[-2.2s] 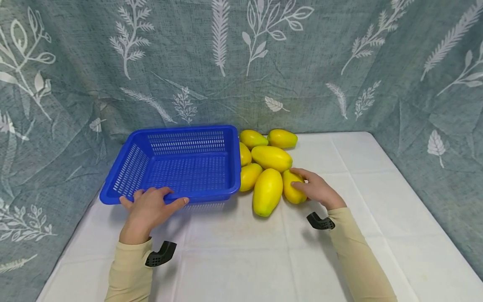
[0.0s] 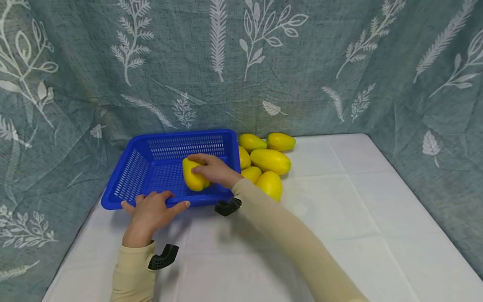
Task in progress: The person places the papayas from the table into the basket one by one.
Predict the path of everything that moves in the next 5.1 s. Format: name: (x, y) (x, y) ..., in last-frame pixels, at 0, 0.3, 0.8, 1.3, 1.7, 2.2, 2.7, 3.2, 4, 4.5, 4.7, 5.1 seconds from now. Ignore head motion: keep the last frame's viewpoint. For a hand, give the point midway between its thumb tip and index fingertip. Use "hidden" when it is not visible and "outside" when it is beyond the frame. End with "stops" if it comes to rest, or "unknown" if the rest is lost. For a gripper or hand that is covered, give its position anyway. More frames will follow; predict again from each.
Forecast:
small yellow papaya: (195, 174) (200, 184) stops
large yellow papaya: (269, 189) (269, 189) (269, 189) (269, 189) (269, 189) (269, 189) (269, 189) (269, 189) (265, 195) (265, 194) (267, 194) (278, 181)
right hand: (183, 163) (185, 174) (189, 175) (257, 148) (302, 146) (305, 149) (296, 153) (275, 163) (254, 181) (255, 178) (256, 178) (269, 164)

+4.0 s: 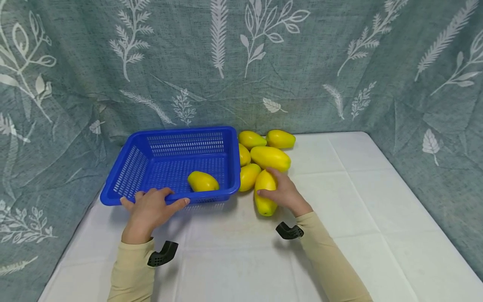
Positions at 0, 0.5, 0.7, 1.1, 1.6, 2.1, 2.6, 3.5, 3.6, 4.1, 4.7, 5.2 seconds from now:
large yellow papaya: (266, 192) (266, 191) (267, 191) (278, 178) (258, 148) (206, 158) (205, 168) (206, 177) (205, 176) (193, 180) (189, 179) (189, 179)
right hand: (253, 178) (255, 176) (256, 176) (269, 161) (250, 132) (195, 142) (193, 152) (193, 165) (191, 169) (184, 170) (226, 144) (300, 144)

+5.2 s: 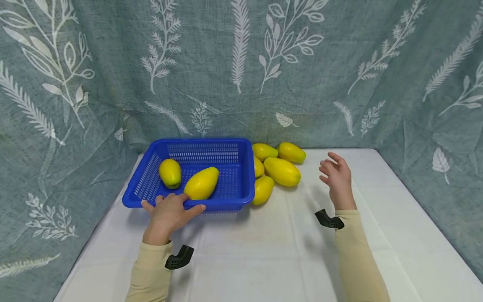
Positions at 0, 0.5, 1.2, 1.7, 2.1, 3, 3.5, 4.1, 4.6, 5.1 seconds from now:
small yellow papaya: (262, 190) (262, 190) (262, 190) (260, 192) (259, 195) (265, 192) (280, 180) (228, 161) (215, 186) (208, 190)
right hand: (312, 156) (314, 161) (269, 177) (248, 183) (246, 185) (254, 180) (270, 167) (215, 151) (200, 177) (201, 174)

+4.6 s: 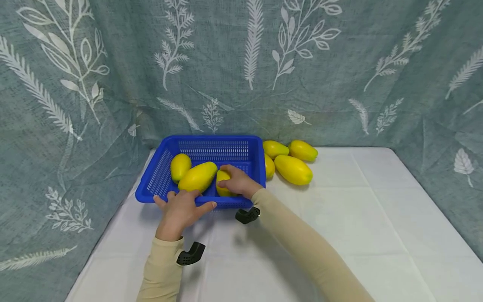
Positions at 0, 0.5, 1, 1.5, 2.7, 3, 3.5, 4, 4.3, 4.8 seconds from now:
small yellow papaya: (226, 184) (214, 188) stops
large yellow papaya: (294, 170) (294, 170) (294, 170) (294, 170) (292, 172) (293, 172) (297, 172) (269, 142) (243, 155) (234, 174)
right hand: (210, 174) (212, 171) (284, 154) (310, 160) (273, 166) (274, 166) (280, 160) (258, 132) (231, 144) (217, 164)

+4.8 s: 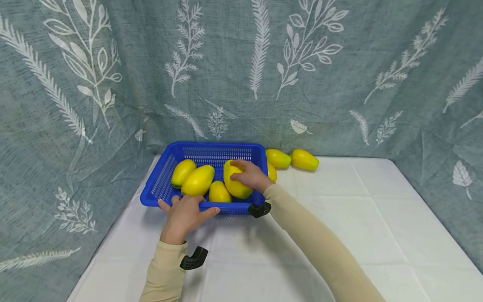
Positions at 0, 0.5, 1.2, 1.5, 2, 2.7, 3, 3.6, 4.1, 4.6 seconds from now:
small yellow papaya: (271, 174) (271, 174) (271, 174) (271, 174) (271, 174) (271, 174) (271, 174) (271, 175) (274, 176) (279, 153)
right hand: (221, 170) (220, 181) (278, 146) (315, 159) (312, 169) (299, 168) (275, 162) (254, 162) (260, 164) (268, 145)

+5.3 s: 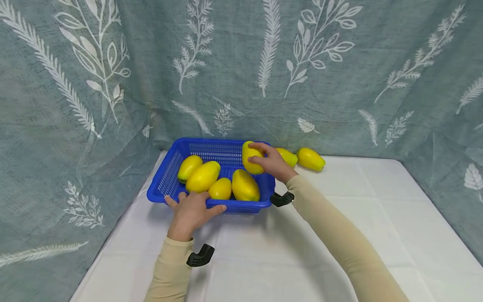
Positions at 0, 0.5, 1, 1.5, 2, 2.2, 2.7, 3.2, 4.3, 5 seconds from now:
small yellow papaya: (286, 158) (286, 158) (286, 158) (286, 158) (286, 158) (286, 158) (286, 158) (283, 159) (280, 165) (289, 176)
right hand: (240, 152) (234, 156) (234, 158) (243, 154) (291, 164) (296, 170) (291, 163) (274, 157) (262, 162) (276, 163)

